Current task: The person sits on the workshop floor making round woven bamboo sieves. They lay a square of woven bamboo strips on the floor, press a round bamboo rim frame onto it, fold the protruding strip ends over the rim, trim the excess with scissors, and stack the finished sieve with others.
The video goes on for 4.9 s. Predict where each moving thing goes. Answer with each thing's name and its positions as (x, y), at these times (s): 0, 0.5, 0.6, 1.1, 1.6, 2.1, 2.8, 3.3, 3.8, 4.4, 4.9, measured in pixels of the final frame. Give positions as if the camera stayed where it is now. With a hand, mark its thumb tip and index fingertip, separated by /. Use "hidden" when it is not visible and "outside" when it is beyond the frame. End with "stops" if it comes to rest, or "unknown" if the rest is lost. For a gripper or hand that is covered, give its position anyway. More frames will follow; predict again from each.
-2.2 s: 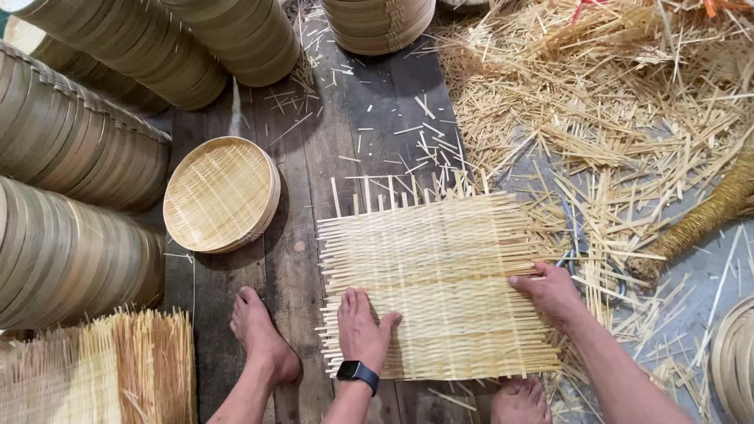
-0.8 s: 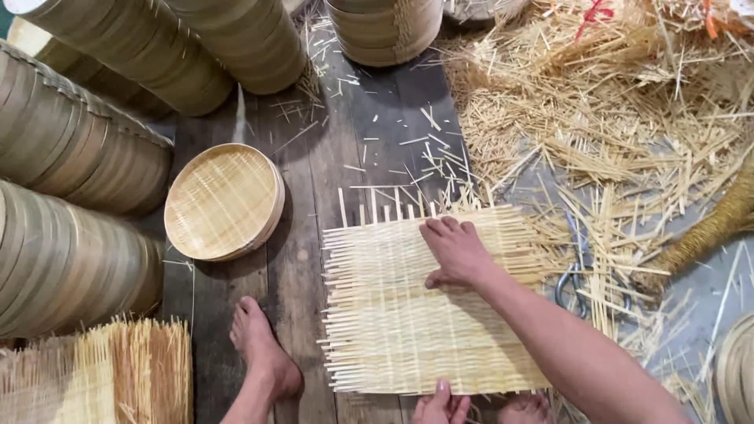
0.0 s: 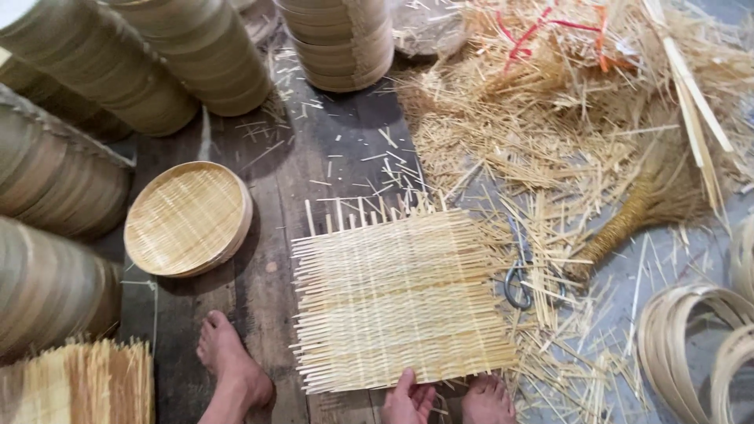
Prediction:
thin bamboo rim hoop: hidden hidden hidden hidden hidden (651, 168) (414, 266) (395, 264) (427, 321) (461, 340) (453, 324)
left hand: (406, 371)/(414, 372) (216, 325)/(217, 325) (222, 324)/(220, 324) (472, 397)/(459, 388) (459, 383)/(449, 376) (427, 298)/(434, 291) (303, 278)/(326, 279) (289, 279)/(306, 286) (321, 280)/(342, 293) (355, 285)/(370, 305) (350, 283)/(362, 301)
right hand: (483, 372)/(492, 375) (483, 385)/(490, 386) (484, 372)/(491, 373) (474, 387)/(491, 366) (484, 368)/(493, 361) (493, 357)/(502, 347) (480, 191)/(469, 169) (491, 217)/(466, 215) (411, 301)/(411, 238) (429, 240)/(469, 258) (464, 218)/(488, 253)

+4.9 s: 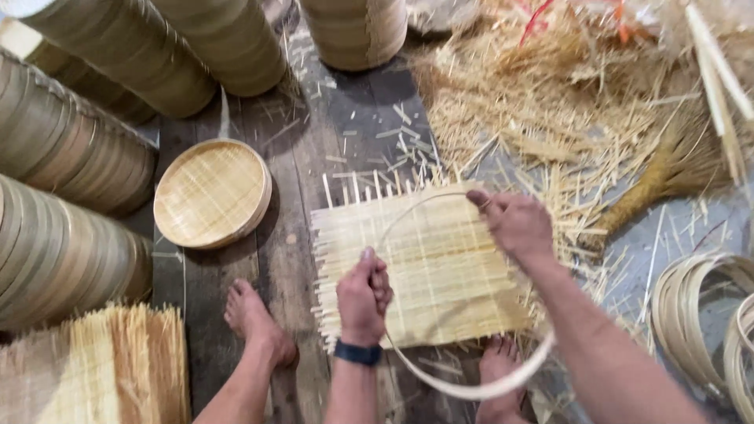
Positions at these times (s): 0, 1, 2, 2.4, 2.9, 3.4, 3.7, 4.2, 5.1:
thin bamboo rim hoop: (464, 293) (410, 238) (425, 279) (432, 264) (454, 307) (447, 302) (490, 339) (523, 334) (433, 272)
left hand: (366, 253)/(377, 270) (320, 263)/(337, 273) (324, 276)/(336, 289) (335, 282)/(358, 291) (349, 278)/(366, 300) (341, 271)/(360, 291) (381, 265)/(409, 289) (389, 261)/(407, 311) (316, 264)/(335, 268)
right hand: (478, 193)/(500, 229) (514, 216)/(484, 229) (521, 226)/(520, 259) (524, 227)/(506, 249) (515, 230)/(514, 256) (510, 229)/(506, 250) (406, 295)/(404, 267) (415, 309)/(422, 299) (525, 215)/(502, 232)

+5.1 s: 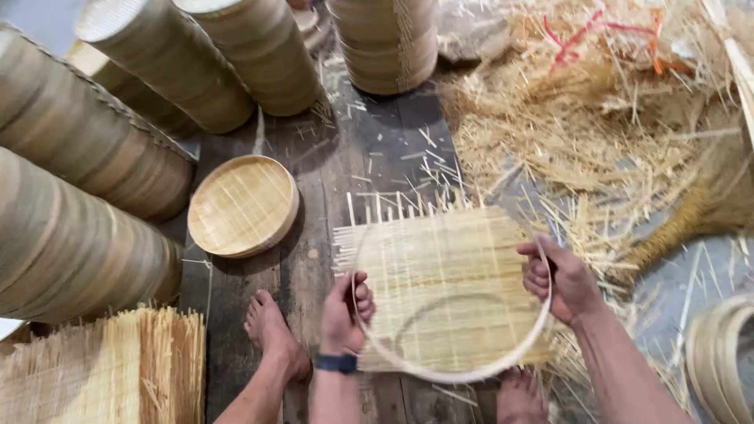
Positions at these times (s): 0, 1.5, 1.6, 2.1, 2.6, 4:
square woven bamboo mat: (441, 289) (441, 289) (441, 289) (441, 289) (441, 289) (435, 254)
thin bamboo rim hoop: (451, 289) (424, 288) (426, 289) (425, 293) (421, 293) (437, 297)
left hand: (337, 275)/(355, 279) (355, 292)/(351, 295) (354, 293)/(351, 294) (356, 297)/(352, 301) (354, 301)/(351, 303) (412, 231)/(409, 227)
right hand: (546, 238)/(521, 253) (489, 279)/(493, 273) (490, 280)/(494, 274) (489, 282)/(497, 276) (491, 290)/(498, 286) (418, 364)/(413, 311)

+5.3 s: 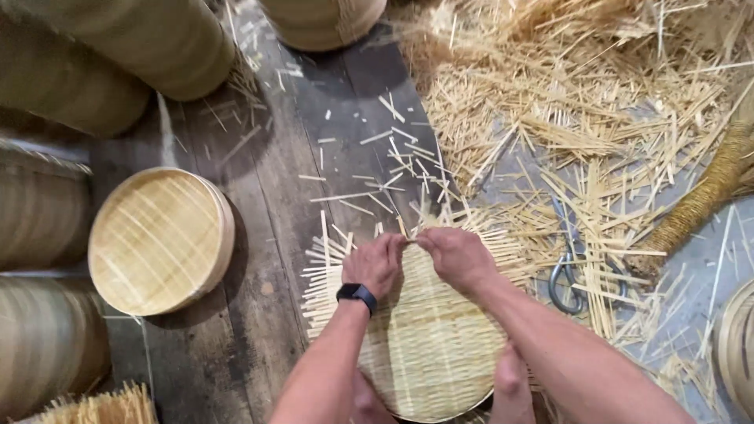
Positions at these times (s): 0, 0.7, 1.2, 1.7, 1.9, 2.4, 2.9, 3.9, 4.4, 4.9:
square woven bamboo mat: (430, 324) (429, 327) (425, 331) (420, 331) (418, 319) (423, 318) (430, 324) (433, 354) (423, 346) (416, 343)
thin bamboo rim hoop: (431, 330) (430, 329) (426, 334) (422, 332) (419, 319) (424, 316) (431, 319) (435, 341) (421, 336) (414, 334)
round wooden mold with two handles: hidden hidden hidden hidden hidden hidden (427, 308) (435, 341) (421, 336) (414, 334)
left hand: (400, 239)/(397, 244) (396, 235)/(387, 249) (345, 276)/(344, 279) (336, 273)/(346, 282) (324, 285)/(329, 290) (330, 315)/(332, 313) (289, 343)/(307, 324) (425, 360)/(380, 325) (427, 339)/(406, 294) (443, 355)/(430, 303)
right hand: (419, 243)/(422, 241) (453, 231)/(441, 233) (348, 265)/(373, 263) (397, 233)/(403, 228) (539, 277)/(545, 262) (506, 306)/(505, 298) (553, 259)/(521, 250) (450, 342)/(434, 298) (567, 294)/(586, 273) (589, 288)/(607, 282)

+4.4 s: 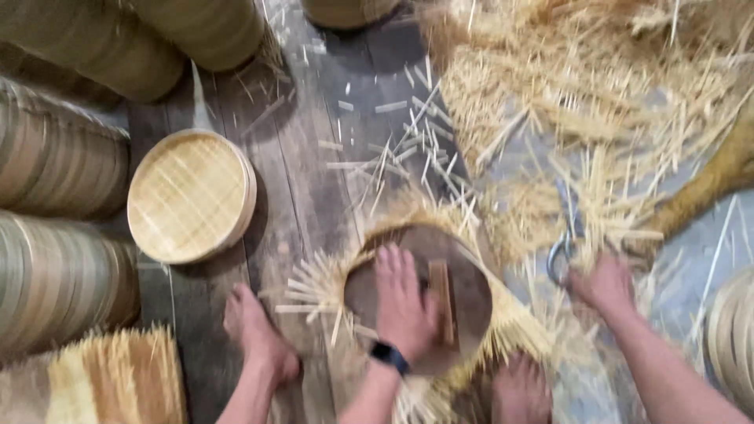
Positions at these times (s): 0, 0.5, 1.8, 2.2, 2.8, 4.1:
large metal scissors: (570, 233) (570, 233) (555, 295) (491, 281) (516, 292) (513, 267)
left hand: (424, 303)/(408, 259) (438, 321)/(431, 272) (434, 328)/(443, 282) (442, 336)/(448, 290) (452, 325)/(448, 275) (430, 338)/(447, 294)
right hand: (568, 282)/(590, 264) (591, 278)/(611, 276) (538, 321)/(547, 334) (477, 301)/(491, 310) (518, 309)/(548, 306) (530, 274)/(536, 266)

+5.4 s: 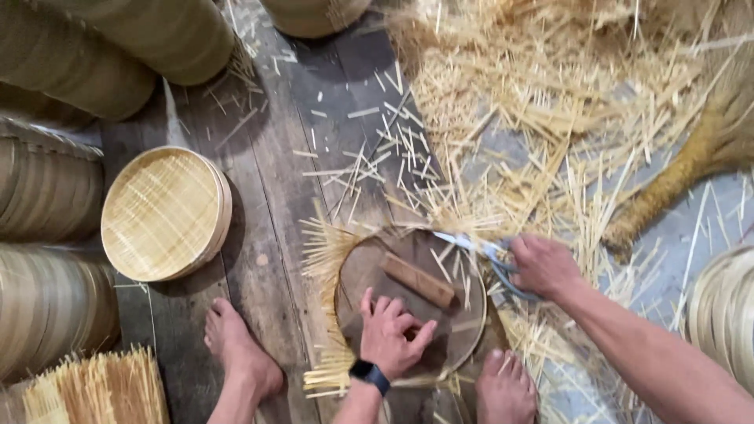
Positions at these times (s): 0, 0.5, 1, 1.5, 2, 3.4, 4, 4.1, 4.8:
large metal scissors: (489, 252) (481, 249) (485, 245) (478, 249) (467, 249) (461, 243) (479, 243) (480, 240) (529, 224)
left hand: (437, 327)/(421, 324) (445, 301)/(384, 265) (446, 327)/(403, 265) (435, 340)/(418, 270) (427, 340)/(419, 276) (406, 350)/(434, 317) (435, 287)/(370, 279) (444, 296)/(381, 273) (457, 303)/(393, 271)
right hand: (509, 257)/(514, 244) (498, 259)/(518, 255) (497, 264)/(510, 243) (500, 252)/(512, 234) (499, 255)/(498, 234) (490, 248)/(497, 241) (487, 256)/(506, 251) (497, 255)/(517, 248) (519, 235)/(525, 242)

